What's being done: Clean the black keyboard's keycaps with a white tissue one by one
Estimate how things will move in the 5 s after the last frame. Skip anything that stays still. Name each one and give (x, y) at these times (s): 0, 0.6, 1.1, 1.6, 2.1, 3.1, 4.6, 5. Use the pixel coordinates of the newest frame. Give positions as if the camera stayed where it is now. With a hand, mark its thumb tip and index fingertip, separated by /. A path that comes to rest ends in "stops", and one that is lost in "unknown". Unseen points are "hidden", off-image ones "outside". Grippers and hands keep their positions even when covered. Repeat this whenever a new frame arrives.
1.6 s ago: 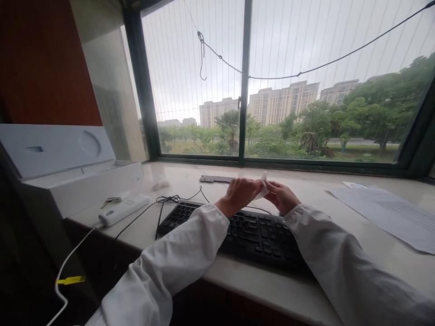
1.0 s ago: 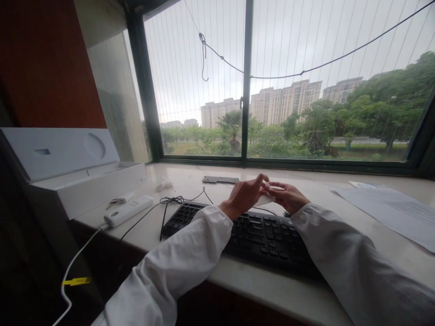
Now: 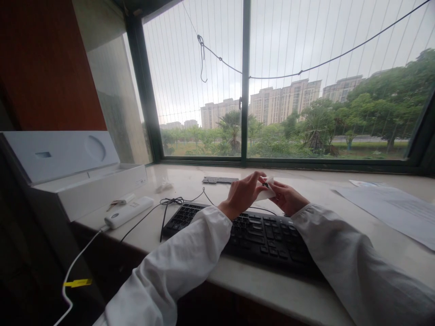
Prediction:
white tissue: (268, 189) (272, 185) (273, 183) (274, 183) (272, 186) (269, 188) (268, 189) (263, 194)
left hand: (268, 189)/(265, 176) (268, 186)/(268, 181) (269, 180)/(271, 185) (267, 181)/(273, 183) (266, 179)/(268, 190) (267, 186)/(268, 182) (263, 185)/(265, 180) (266, 184)/(264, 182)
right hand: (266, 183)/(263, 179) (269, 180)/(270, 176) (269, 182)/(267, 176) (268, 185)/(272, 179) (270, 184)/(269, 179) (268, 183)/(266, 179) (275, 182)/(282, 180) (263, 187)/(264, 190)

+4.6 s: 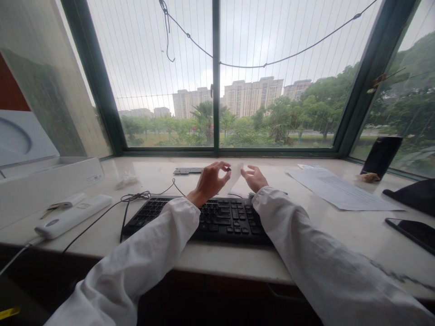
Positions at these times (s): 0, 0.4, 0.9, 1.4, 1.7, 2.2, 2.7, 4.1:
white tissue: (235, 176) (230, 181) stops
black keycap: (229, 169) (230, 170) (216, 168) (169, 217) stops
left hand: (230, 173)/(231, 168) (232, 171)/(231, 170) (217, 172)/(218, 166) (168, 220)/(170, 214) (172, 221)/(173, 214) (171, 218)/(172, 215) stops
right hand: (240, 169)/(247, 167) (230, 174)/(231, 177) (239, 177)/(244, 172) (235, 181)/(237, 180) (234, 182)/(236, 181) (234, 183)/(235, 182) stops

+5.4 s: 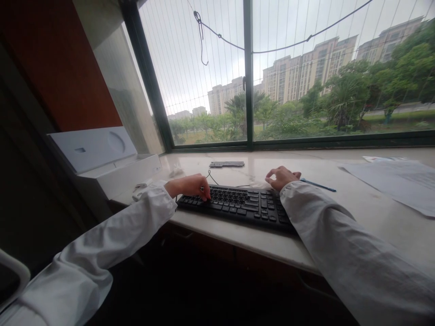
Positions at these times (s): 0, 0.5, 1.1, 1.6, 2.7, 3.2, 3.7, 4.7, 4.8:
white tissue: (260, 177) (260, 177) (260, 177) (260, 177) (260, 177) (260, 177) (260, 177) (274, 167) (270, 168)
left hand: (207, 201)/(211, 199) (206, 201)/(210, 200) (207, 201)/(211, 200) (204, 199)/(210, 201) (202, 197)/(210, 198) (212, 160)/(215, 161) (224, 167)/(223, 167) (252, 169)/(254, 168) (254, 174)/(256, 171)
right hand: (266, 178)/(267, 179) (266, 178)/(267, 179) (267, 178)/(268, 179) (267, 178)/(268, 179) (269, 179)/(269, 179) (269, 178)/(272, 177) (271, 177)/(274, 177) (277, 164)/(276, 166) (273, 164)/(273, 166)

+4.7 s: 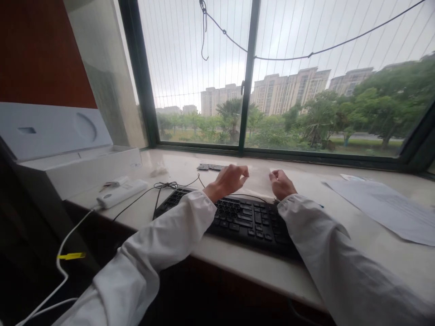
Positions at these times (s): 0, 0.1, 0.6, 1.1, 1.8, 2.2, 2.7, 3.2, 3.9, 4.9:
white tissue: (267, 177) (264, 178) (258, 185) (252, 186) (255, 188) (253, 182) (257, 176) (256, 173) (254, 176) (258, 187)
black keycap: (243, 176) (245, 181) (250, 180) (248, 182) (250, 182) (253, 179) (253, 180) (251, 176) hidden (252, 177)
left hand: (246, 178)/(249, 176) (248, 183)/(250, 180) (252, 184)/(251, 175) (252, 186)/(250, 177) (253, 188)/(253, 178) (254, 183)/(254, 179) (254, 182)/(253, 179) (254, 177)/(253, 176) (253, 177)/(254, 179) (255, 181)/(254, 176)
right hand: (270, 174)/(269, 176) (267, 173)/(266, 176) (251, 179)/(252, 178) (249, 178)/(247, 183) (248, 185)/(250, 184) (251, 179)/(249, 179) (255, 177)/(254, 175) (253, 178)/(253, 174) (255, 177)/(256, 174) (252, 175)/(250, 181)

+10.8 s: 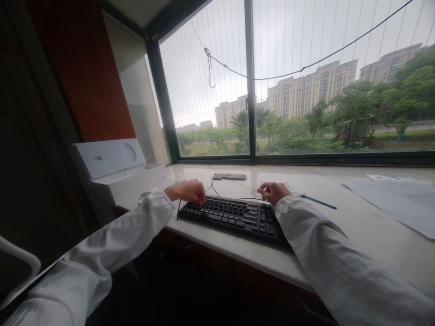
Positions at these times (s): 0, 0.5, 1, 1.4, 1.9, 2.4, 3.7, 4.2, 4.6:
white tissue: (258, 191) (257, 191) (259, 189) (268, 189) (268, 190) (258, 182) (261, 188) (263, 192) (265, 189)
black keycap: hidden hidden hidden hidden hidden (247, 173) (257, 181) stops
left hand: (202, 207)/(205, 208) (207, 209)/(210, 210) (218, 196)/(219, 195) (220, 177)/(219, 176) (221, 178)/(220, 179) (250, 173)/(249, 173) (259, 185)/(258, 177) stops
right hand: (258, 191)/(259, 195) (259, 191)/(258, 194) (263, 189)/(262, 190) (276, 186)/(279, 188) (270, 193)/(272, 190) (268, 184)/(269, 186) (255, 181)/(257, 181) (258, 183)/(261, 182) (259, 181)/(259, 180)

